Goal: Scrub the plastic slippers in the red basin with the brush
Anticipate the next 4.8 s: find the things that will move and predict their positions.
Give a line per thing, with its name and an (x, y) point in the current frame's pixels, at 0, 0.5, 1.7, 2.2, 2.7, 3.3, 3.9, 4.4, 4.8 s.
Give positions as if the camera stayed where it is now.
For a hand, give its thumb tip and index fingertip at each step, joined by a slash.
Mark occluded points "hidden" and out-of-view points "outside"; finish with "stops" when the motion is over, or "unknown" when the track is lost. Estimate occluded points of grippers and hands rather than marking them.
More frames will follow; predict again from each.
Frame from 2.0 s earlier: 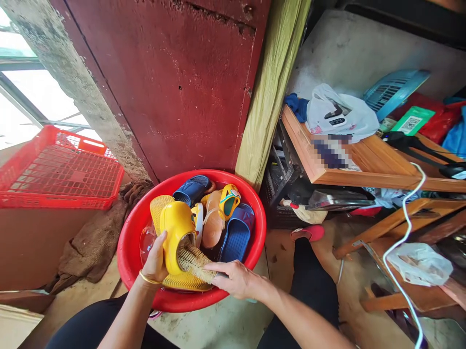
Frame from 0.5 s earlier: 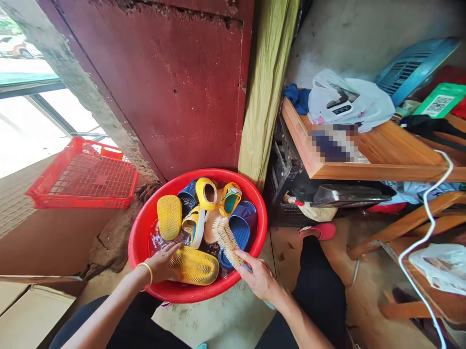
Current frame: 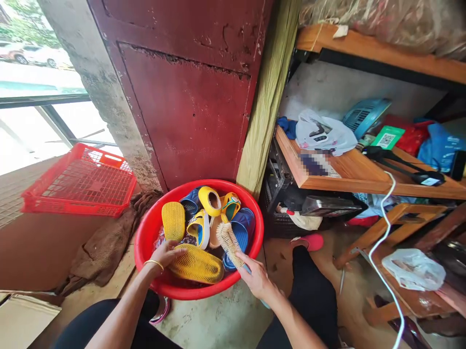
scrub brush with blue handle: (232, 247) (221, 248) (184, 253) (195, 265) (208, 253) (204, 247) (214, 246) (191, 252) (188, 238)
yellow cartoon slide with blue insole: (197, 265) (187, 258) (177, 253) (172, 251) (163, 251) (172, 240) (177, 243) (177, 245) (184, 252)
left hand: (188, 251)/(183, 244) (182, 235)/(179, 234) (177, 226)/(180, 234) (167, 234)/(165, 231) (159, 223)/(162, 225) (159, 220)/(163, 225) (159, 226)/(161, 228) (145, 226)/(166, 228) (158, 223)/(179, 223)
right hand: (240, 269)/(234, 253) (235, 270)/(227, 258) (206, 256)/(193, 252) (215, 260)/(204, 265) (224, 249)/(210, 255) (223, 250)/(209, 246) (234, 248)/(222, 245) (212, 257)/(199, 252) (203, 249)/(192, 240)

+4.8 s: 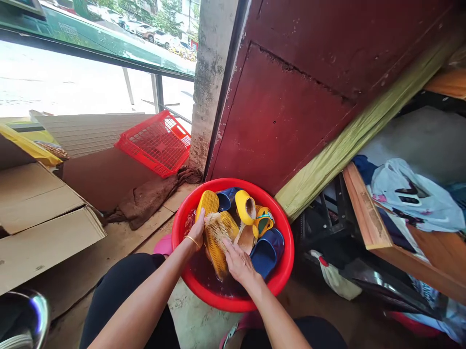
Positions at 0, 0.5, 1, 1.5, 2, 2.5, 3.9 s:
scrub brush with blue handle: (220, 235) (238, 272) (228, 263) (242, 240) (236, 239) (229, 237) (246, 245)
yellow cartoon slide with blue insole: (216, 249) (212, 244) (209, 238) (211, 240) (218, 238) (218, 237) (226, 231)
left hand: (204, 208)/(218, 216) (212, 215)/(208, 217) (205, 211)/(200, 214) (206, 212)/(203, 214) (212, 217)/(214, 217) (219, 231)/(217, 226) (227, 241)/(224, 228)
right hand: (229, 254)/(222, 239) (259, 280)/(251, 281) (250, 275)/(238, 270) (244, 274)/(247, 246) unknown

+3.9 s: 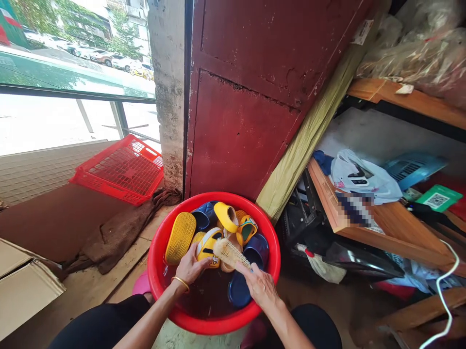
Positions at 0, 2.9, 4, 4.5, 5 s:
scrub brush with blue handle: (232, 256) (270, 242) (242, 235) stops
yellow cartoon slide with blue insole: (208, 247) hidden (203, 228) stops
right hand: (248, 274)/(238, 261) (265, 261)/(274, 239) (251, 269)/(247, 241) (248, 265)/(244, 245) (254, 264)/(247, 242)

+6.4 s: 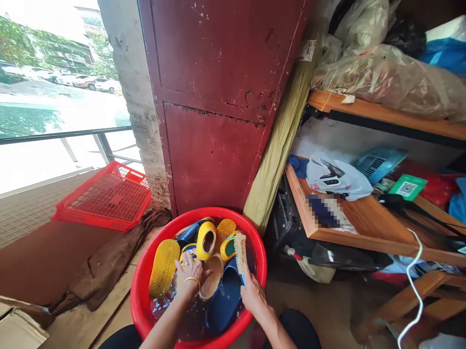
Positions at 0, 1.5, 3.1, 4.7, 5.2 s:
scrub brush with blue handle: (242, 258) (245, 252) (223, 254) (217, 239) (201, 288)
yellow cartoon slide with blue insole: (188, 258) (186, 302) stops
beige flip-flop: (211, 276) (209, 249) hidden (191, 275) (192, 270)
left hand: (207, 269)/(199, 255) (197, 252)/(201, 244) unknown
right hand: (246, 285)/(244, 260) (243, 280)/(246, 261) (232, 283)/(229, 265) (222, 259)/(218, 249) (227, 318)/(210, 300)

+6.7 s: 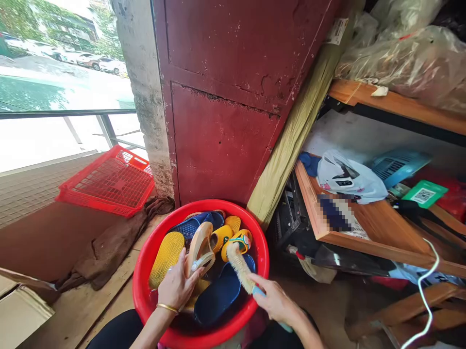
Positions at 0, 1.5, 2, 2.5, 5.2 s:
scrub brush with blue handle: (243, 272) (220, 248) (215, 269) (226, 260) hidden
beige flip-flop: (199, 252) (208, 267) (207, 288) (212, 286) (211, 279)
left hand: (198, 268)/(186, 250) (200, 283)/(205, 266) (210, 298)/(208, 275) (218, 302)/(205, 290) (208, 300)/(204, 269)
right hand: (257, 297)/(245, 278) (232, 274)/(223, 260) (231, 295)/(221, 282) (237, 283)/(229, 271) unknown

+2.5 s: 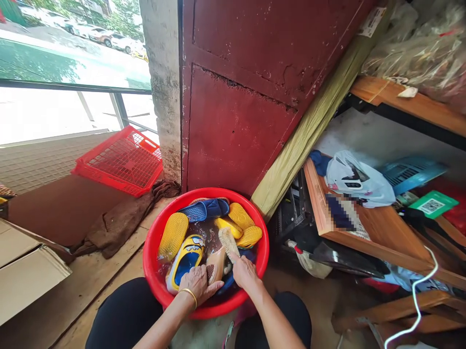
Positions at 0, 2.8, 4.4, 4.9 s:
scrub brush with blue handle: (229, 245) hidden (231, 225) (221, 254)
beige flip-flop: (215, 267) (215, 261) (206, 249) (208, 251)
left hand: (220, 281)/(208, 270) (210, 278)/(209, 250) (200, 260)/(194, 250) (201, 256)/(199, 254)

